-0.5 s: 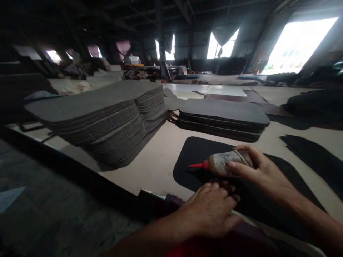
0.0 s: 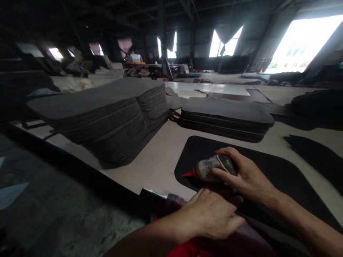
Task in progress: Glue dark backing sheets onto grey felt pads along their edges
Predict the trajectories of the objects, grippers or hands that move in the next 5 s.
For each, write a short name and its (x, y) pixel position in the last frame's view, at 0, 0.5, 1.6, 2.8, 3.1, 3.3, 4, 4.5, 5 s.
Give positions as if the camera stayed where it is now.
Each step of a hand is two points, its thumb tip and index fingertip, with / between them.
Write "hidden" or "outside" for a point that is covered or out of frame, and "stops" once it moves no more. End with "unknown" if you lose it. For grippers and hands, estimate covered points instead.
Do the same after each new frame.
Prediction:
glue bottle with red nozzle: (213, 168) (209, 151) (210, 149) (259, 138) (312, 153) (341, 162) outside outside outside
left hand: (246, 220)/(249, 201) (251, 224)/(245, 199) (250, 223)/(246, 200) (246, 222)/(246, 200) (237, 216)/(245, 199) (236, 213)/(245, 199) (238, 212)/(243, 198) stops
right hand: (214, 168)/(216, 156) (208, 150)/(209, 141) (209, 143)/(213, 140) (257, 129)/(265, 130) (316, 143)/(324, 147) outside outside outside outside

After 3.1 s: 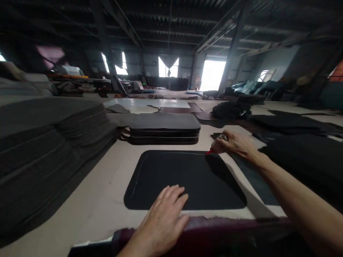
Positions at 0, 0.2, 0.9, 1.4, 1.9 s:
glue bottle with red nozzle: (219, 145) (231, 147) (280, 195) (243, 157) (275, 192)
right hand: (218, 138)/(223, 139) (230, 140)/(235, 142) (279, 187)/(278, 181) (243, 152)/(246, 151) (277, 185)/(278, 179)

